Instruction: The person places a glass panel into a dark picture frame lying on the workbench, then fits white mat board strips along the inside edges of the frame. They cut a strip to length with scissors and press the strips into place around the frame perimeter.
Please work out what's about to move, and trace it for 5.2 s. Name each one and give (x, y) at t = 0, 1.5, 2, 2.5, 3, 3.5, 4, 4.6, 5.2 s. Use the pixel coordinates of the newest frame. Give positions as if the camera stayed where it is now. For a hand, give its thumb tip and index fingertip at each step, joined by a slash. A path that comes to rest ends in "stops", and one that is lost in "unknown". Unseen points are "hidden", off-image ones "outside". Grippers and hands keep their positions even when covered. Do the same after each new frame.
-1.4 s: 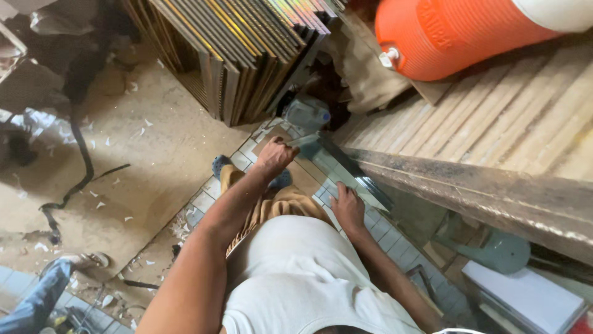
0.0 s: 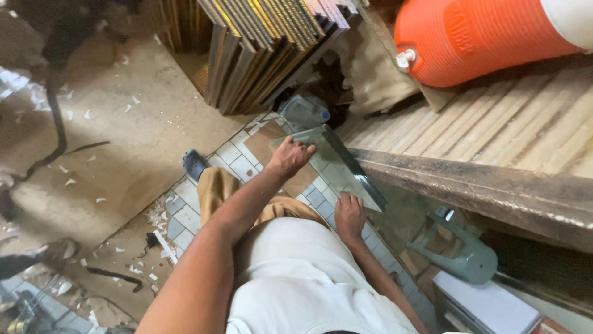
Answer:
clear glass panel: (326, 169) outside outside outside outside outside outside outside outside
left hand: (301, 156)/(308, 151) outside outside outside outside outside outside outside outside
right hand: (337, 203)/(341, 194) outside outside outside outside outside outside outside outside

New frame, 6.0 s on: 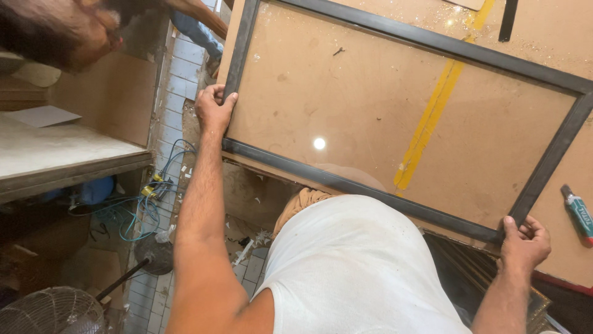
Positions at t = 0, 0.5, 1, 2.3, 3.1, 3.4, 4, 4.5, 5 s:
clear glass panel: (394, 116) (387, 115) (380, 113) (396, 120) (392, 119) (398, 123) stops
dark picture frame: (394, 116) (387, 115) (381, 114) (396, 120) (393, 119) (398, 123) stops
long white mat strip: hidden hidden hidden hidden hidden hidden outside outside (418, 157)
left hand: (238, 91)/(224, 83) (240, 86)/(235, 87) (241, 94)/(239, 96) (244, 155)/(231, 127) (276, 147)/(263, 128) (294, 155)/(281, 134) (367, 171)/(360, 151) outside (368, 112)/(371, 106)
right hand: (506, 216)/(526, 213) (513, 212)/(523, 207) (518, 219)/(524, 221) (481, 250)/(515, 238) (506, 253)/(526, 249) outside outside (550, 287)/(573, 281) (574, 266)/(572, 262)

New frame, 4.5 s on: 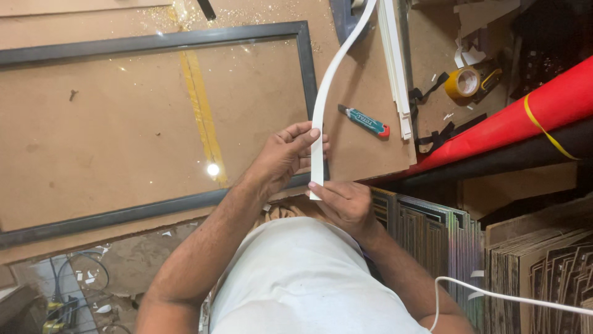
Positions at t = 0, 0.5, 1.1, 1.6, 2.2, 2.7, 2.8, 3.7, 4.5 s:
long white mat strip: (324, 88) (197, 147) (175, 197) (172, 201) (170, 203) (179, 194) stops
long white mat strip: hidden hidden hidden hidden hidden hidden (395, 71) (260, 71) (135, 70)
left hand: (317, 132)/(322, 126) (56, 143)/(60, 136) (80, 215)/outside (77, 241)/(22, 239) (71, 238)/(37, 225) (96, 214)/(45, 198) (97, 215)/(44, 197) (204, 22)/(218, 25) outside
right hand: (308, 198)/(310, 184) (363, 162)/(362, 159) (309, 171)/(328, 163) (315, 187)/(320, 170) (312, 188)/(321, 169) (404, 105)/(419, 105) (403, 105)/(410, 110) (347, 109)/(346, 102) (300, 42)/(311, 46)

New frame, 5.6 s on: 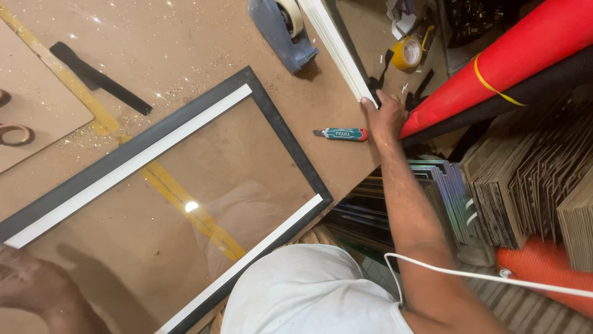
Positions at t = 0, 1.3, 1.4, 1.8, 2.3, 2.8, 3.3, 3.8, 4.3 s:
white mat strip: (343, 56) (105, 211) (21, 236) outside outside outside outside outside outside
left hand: (20, 249)/(6, 243) (71, 326)/(66, 305) (102, 313)/(109, 287) outside/(115, 299) outside outside outside outside outside
right hand: (362, 97)/(377, 87) (326, 163)/(316, 155) (282, 206)/(272, 201) (210, 301)/(201, 289) outside outside outside (143, 305)/(132, 302) outside

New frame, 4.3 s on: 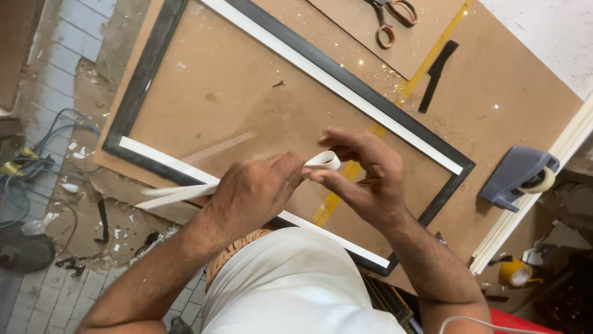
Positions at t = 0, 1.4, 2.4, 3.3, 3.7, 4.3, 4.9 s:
white mat strip: (246, 181) (396, 224) (459, 314) (415, 199) (413, 210) (413, 210) (409, 213)
white mat strip: hidden hidden hidden (427, 205) (391, 187) (374, 189) (374, 189)
scissors with copper handles: (387, 11) (469, 323) outside outside stops
left hand: (307, 173)/(296, 166) (484, 286)/(462, 267) outside (413, 234)/(408, 217) (384, 209)/(381, 185) (390, 241)/(409, 229) (390, 241)/(406, 230)
right hand: (318, 174)/(333, 140) (410, 333)/(409, 290) outside (411, 260)/(414, 251) (407, 241)/(409, 238) (402, 242)/(410, 246) (374, 279)/(386, 270)

